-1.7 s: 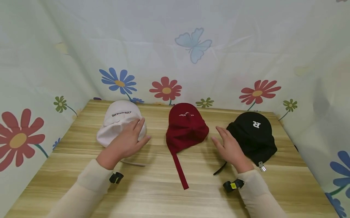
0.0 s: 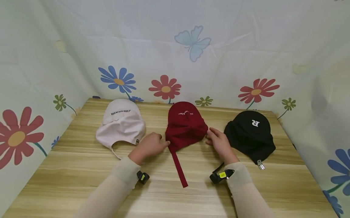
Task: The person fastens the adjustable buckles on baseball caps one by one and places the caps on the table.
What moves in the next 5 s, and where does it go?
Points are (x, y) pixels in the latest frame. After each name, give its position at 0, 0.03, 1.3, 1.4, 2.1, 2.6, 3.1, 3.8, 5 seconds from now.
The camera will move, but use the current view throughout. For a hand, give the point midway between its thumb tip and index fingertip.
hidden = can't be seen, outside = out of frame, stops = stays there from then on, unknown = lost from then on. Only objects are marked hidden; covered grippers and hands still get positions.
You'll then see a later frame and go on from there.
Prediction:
dark red baseball cap: (186, 125) (186, 125) (184, 122) (184, 122) (182, 121) (179, 122) (180, 122) (179, 121) (178, 118)
left hand: (162, 141) (163, 142) (166, 131) (166, 131) (164, 133) (162, 132) (161, 131) stops
right hand: (205, 128) (205, 128) (201, 126) (201, 126) (201, 127) (194, 129) (194, 126) (193, 128) (189, 133)

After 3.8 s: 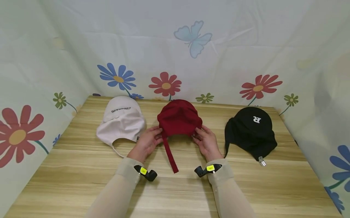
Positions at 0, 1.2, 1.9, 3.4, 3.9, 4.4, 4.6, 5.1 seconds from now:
left hand: (159, 127) (160, 127) (163, 129) (164, 130) (164, 130) (164, 129) (165, 129) (167, 131)
right hand: (194, 126) (189, 130) (188, 131) (189, 130) (185, 130) (187, 129) (185, 130) (182, 132)

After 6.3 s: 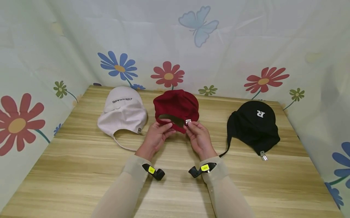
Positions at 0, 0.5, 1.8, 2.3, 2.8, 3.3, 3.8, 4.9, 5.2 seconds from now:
left hand: (167, 122) (166, 120) (170, 120) (173, 121) (175, 121) stops

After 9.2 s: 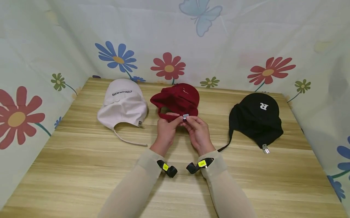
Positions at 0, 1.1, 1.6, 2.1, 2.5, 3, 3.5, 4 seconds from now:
left hand: (178, 116) (178, 117) (178, 116) (178, 113) (177, 109) (179, 110) stops

